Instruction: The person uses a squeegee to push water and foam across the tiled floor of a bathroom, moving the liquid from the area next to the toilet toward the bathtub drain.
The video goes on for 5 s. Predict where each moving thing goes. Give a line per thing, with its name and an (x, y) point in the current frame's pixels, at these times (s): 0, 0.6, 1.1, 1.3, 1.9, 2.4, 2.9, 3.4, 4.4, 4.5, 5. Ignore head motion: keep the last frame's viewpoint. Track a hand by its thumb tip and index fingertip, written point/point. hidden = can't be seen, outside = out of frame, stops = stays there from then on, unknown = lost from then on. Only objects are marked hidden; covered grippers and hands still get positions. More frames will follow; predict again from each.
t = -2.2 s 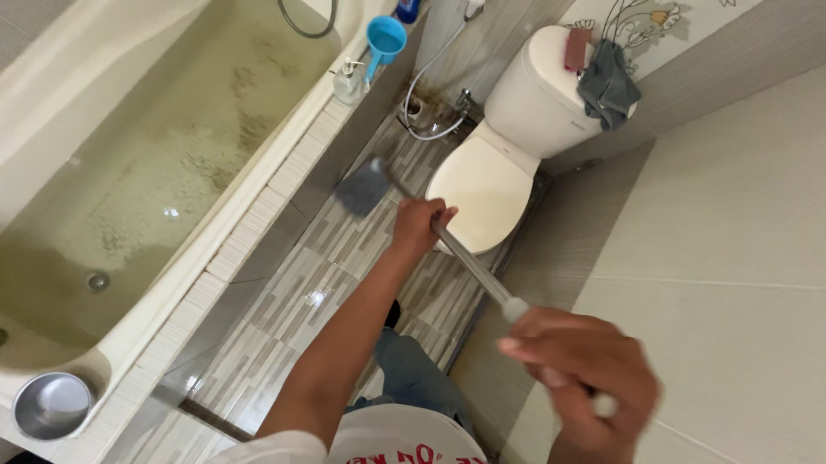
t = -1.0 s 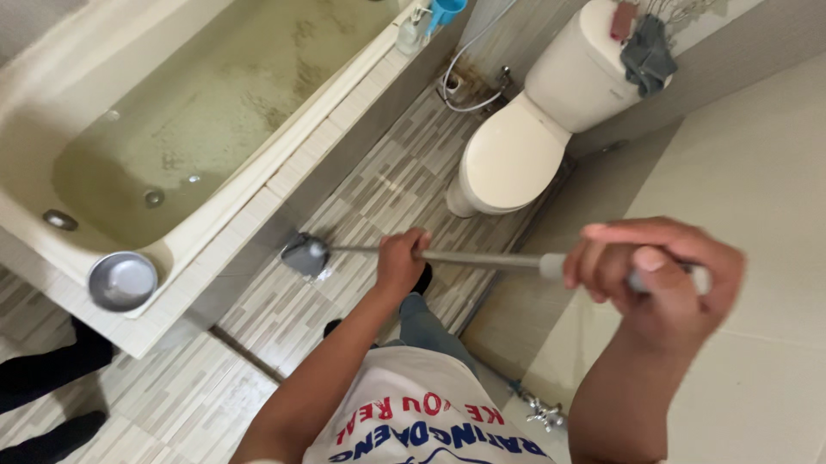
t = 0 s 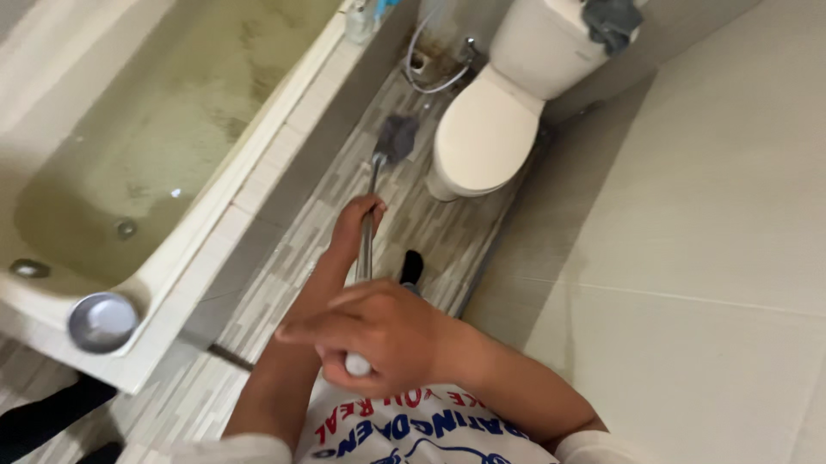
gray mop with long metal handle: (365, 245) (333, 290) (439, 144) (420, 191) (342, 321) (332, 293) (464, 168) (431, 208) (446, 198) (473, 176) (465, 189)
left hand: (375, 198)/(374, 217) (330, 260)/(326, 269) (443, 131)/(439, 140) (438, 159)/(436, 168) (354, 263)/(357, 265) (328, 261)/(328, 260) (441, 142)/(437, 146) (425, 185)/(408, 195) (427, 189)/(415, 203) (448, 160)/(431, 182) (451, 164)/(441, 168)
right hand: (328, 351)/(278, 333) (394, 304)/(351, 283) (470, 180)/(436, 136) (366, 265)/(331, 225) outside (406, 311)/(367, 278) (578, 223)/(558, 176) (500, 278)/(468, 247) (631, 164)/(612, 128) (657, 169)/(641, 142) (546, 233)/(531, 219)

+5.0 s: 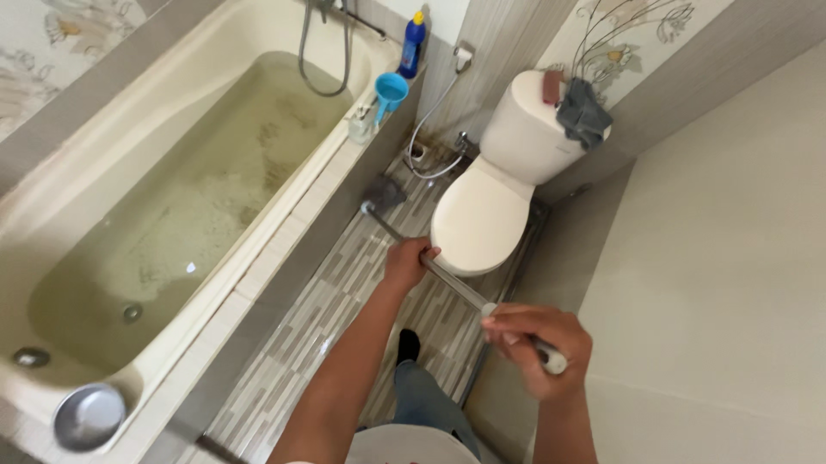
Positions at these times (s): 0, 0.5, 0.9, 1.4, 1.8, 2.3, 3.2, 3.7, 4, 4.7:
gray mop with long metal handle: (448, 277) (335, 397) (418, 330) (474, 248) (407, 325) (342, 382) (431, 272) (344, 395) (347, 377) (454, 270)
left hand: (440, 248)/(431, 251) (333, 366)/(321, 383) (398, 319)/(393, 316) (466, 221)/(452, 226) (399, 296)/(390, 304) (343, 355)/(331, 368) (431, 251)/(420, 258) (349, 359)/(332, 376) (350, 354)/(342, 363) (452, 244)/(437, 255)
right hand: (511, 329)/(495, 318) (386, 408)/(360, 399) (543, 323)/(529, 276) (543, 317)/(530, 293) (448, 396)/(427, 379) (413, 398)/(385, 384) (457, 323)/(427, 310) outside (416, 399)/(386, 383) (481, 320)/(456, 306)

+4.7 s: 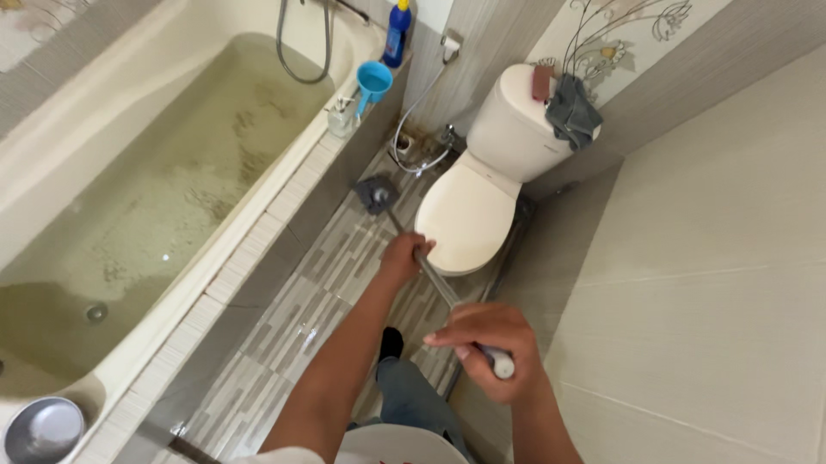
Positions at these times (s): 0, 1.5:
left hand: (434, 245)/(419, 256) (424, 241)/(428, 236)

